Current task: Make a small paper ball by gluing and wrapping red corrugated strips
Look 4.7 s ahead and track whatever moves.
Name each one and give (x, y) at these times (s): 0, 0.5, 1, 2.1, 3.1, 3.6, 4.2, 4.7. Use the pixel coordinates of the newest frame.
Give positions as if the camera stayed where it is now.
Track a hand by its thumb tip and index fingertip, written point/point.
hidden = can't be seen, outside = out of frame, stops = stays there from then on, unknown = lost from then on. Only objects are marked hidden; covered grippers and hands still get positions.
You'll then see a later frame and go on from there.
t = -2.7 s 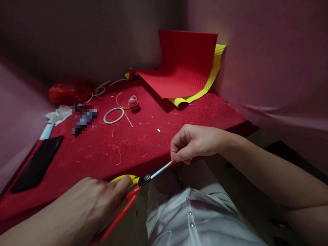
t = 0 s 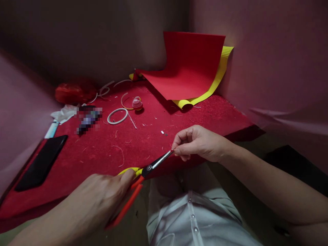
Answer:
scissors with orange and yellow handles: hidden (145, 170) (145, 171) (145, 172) (142, 172) (116, 131) (137, 123) (136, 122)
tiny red paper piece: (173, 151) (172, 150) (172, 151) (171, 151) (168, 150) (163, 140) (156, 148) (159, 147)
right hand: (175, 153)/(175, 152) (174, 152)/(174, 152) (173, 152)/(175, 152) (173, 153)/(174, 152) (170, 151)/(170, 152) (163, 143)/(166, 145) (158, 151)/(160, 153) (161, 149)/(163, 152)

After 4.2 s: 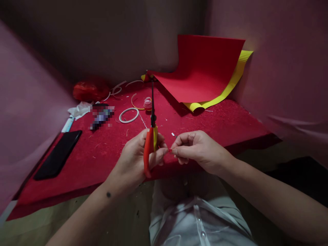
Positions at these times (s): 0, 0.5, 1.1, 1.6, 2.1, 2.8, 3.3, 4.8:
scissors with orange and yellow handles: (153, 124) (152, 123) (160, 129) (158, 129) (136, 110) (153, 118) (155, 119) (146, 121)
tiny red paper piece: (171, 150) (173, 149) (170, 150) (169, 148) (171, 141) (170, 148) (171, 151) (171, 142)
left hand: (171, 149)/(164, 144) (170, 150)/(165, 142) (166, 151)/(164, 144) (164, 150)/(163, 142) (148, 132)/(147, 127) (171, 144)/(164, 139) (172, 149)/(165, 143) (165, 142)/(159, 141)
right hand: (172, 153)/(175, 155) (175, 152)/(177, 155) (172, 153)/(174, 155) (172, 151)/(172, 152) (171, 143)/(174, 146) (170, 150)/(172, 151) (172, 153)/(175, 155) (176, 147)/(170, 149)

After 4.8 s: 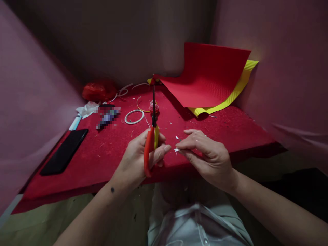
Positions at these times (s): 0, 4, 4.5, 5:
scissors with orange and yellow handles: (154, 124) hidden hidden (155, 168)
tiny red paper piece: (177, 146) (188, 152) stops
right hand: (182, 151)/(176, 152) (188, 154)/(189, 151) stops

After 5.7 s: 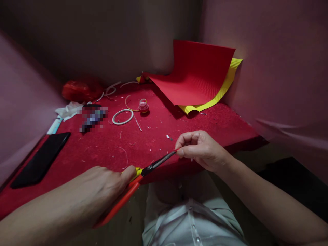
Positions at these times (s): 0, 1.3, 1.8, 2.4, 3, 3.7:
scissors with orange and yellow handles: (145, 171) hidden (143, 178) (146, 183) stops
tiny red paper piece: (176, 150) (176, 151) (178, 159) (181, 165) stops
right hand: (177, 154)/(177, 152) (177, 155)/(178, 154) (180, 162)/(181, 159) (184, 167)/(185, 165) (186, 169)/(187, 167) (185, 170)/(187, 168)

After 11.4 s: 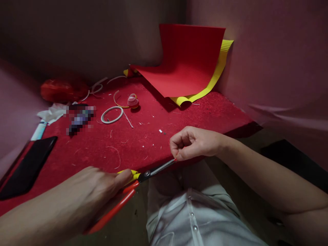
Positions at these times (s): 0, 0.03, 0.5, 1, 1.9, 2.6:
left hand: (113, 191)/(125, 194) (113, 190)/(125, 194) (110, 192)/(124, 193) (115, 190)/(117, 198) (115, 189)/(116, 197) (112, 187)/(123, 191)

